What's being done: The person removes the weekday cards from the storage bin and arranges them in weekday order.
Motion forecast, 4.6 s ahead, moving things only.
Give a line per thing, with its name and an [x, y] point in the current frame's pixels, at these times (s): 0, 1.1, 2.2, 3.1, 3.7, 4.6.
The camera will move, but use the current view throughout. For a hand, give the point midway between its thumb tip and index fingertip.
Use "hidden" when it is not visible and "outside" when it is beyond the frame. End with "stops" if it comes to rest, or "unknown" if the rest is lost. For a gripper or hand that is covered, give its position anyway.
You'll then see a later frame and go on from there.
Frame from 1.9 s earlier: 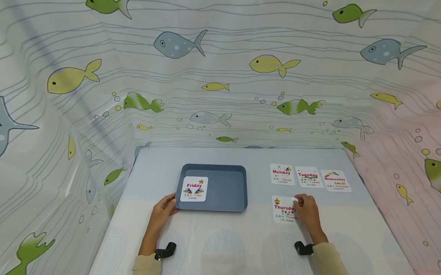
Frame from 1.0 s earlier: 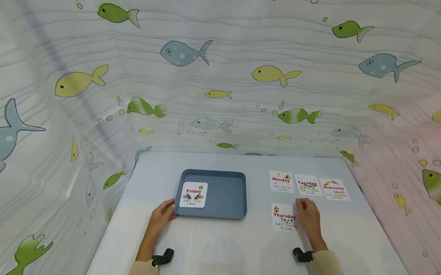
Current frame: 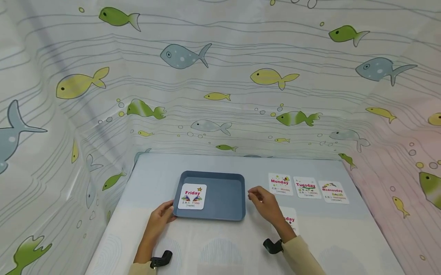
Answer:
right hand: [245, 194] [221, 194] [206, 193] [198, 193] [197, 193] [191, 201]

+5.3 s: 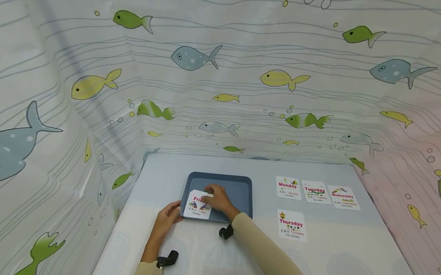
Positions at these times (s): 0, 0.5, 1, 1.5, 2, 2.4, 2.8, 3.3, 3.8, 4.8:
Friday card: [198, 204] [199, 202] [198, 204] [199, 203] [203, 202] [207, 199] [212, 198] [215, 196] [219, 193] [228, 197]
right hand: [198, 195] [199, 195] [200, 198] [203, 198] [207, 194] [213, 192] [218, 190] [221, 191] [225, 189] [234, 188]

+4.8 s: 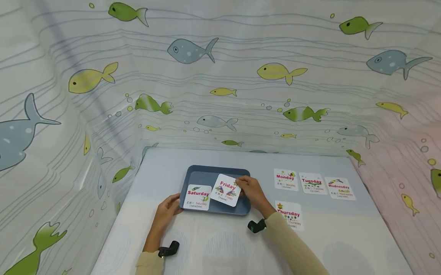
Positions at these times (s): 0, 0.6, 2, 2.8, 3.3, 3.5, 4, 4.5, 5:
Friday card: [226, 190] [235, 190] [271, 199] [300, 205] [316, 209] [318, 210] [326, 215] stops
right hand: [233, 181] [241, 183] [277, 189] [308, 195] [324, 200] [326, 201] [334, 204] [332, 205] [330, 206]

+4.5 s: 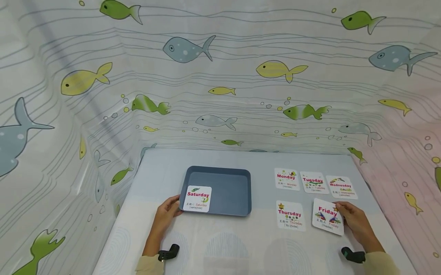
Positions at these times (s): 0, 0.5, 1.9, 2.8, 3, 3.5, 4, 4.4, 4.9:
right hand: [334, 205] [332, 205] [326, 207] [326, 209] [327, 208] [322, 197] [276, 191] [240, 191] [210, 194]

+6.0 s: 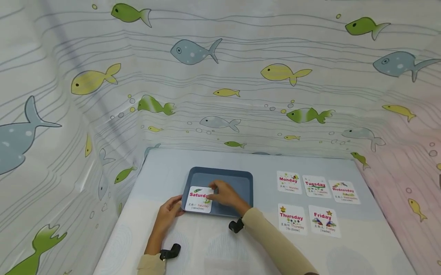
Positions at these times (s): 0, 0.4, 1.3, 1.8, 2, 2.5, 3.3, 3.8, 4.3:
Saturday card: [199, 199] [199, 199] [199, 199] [199, 199] [199, 199] [200, 198] [203, 195] [208, 191] [216, 190]
right hand: [203, 193] [204, 191] [204, 194] [205, 195] [205, 195] [205, 195] [209, 189] [216, 184] [224, 183]

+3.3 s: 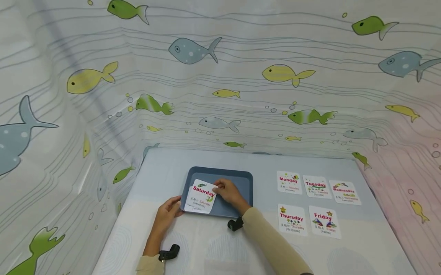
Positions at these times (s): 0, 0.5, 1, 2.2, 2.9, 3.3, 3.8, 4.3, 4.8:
Saturday card: [203, 195] [207, 191] [216, 190] [258, 196] [282, 198] [289, 202] [297, 205] [302, 205] [307, 208]
right hand: [209, 189] [216, 185] [224, 183] [268, 190] [293, 193] [300, 196] [309, 199] [313, 199] [319, 202]

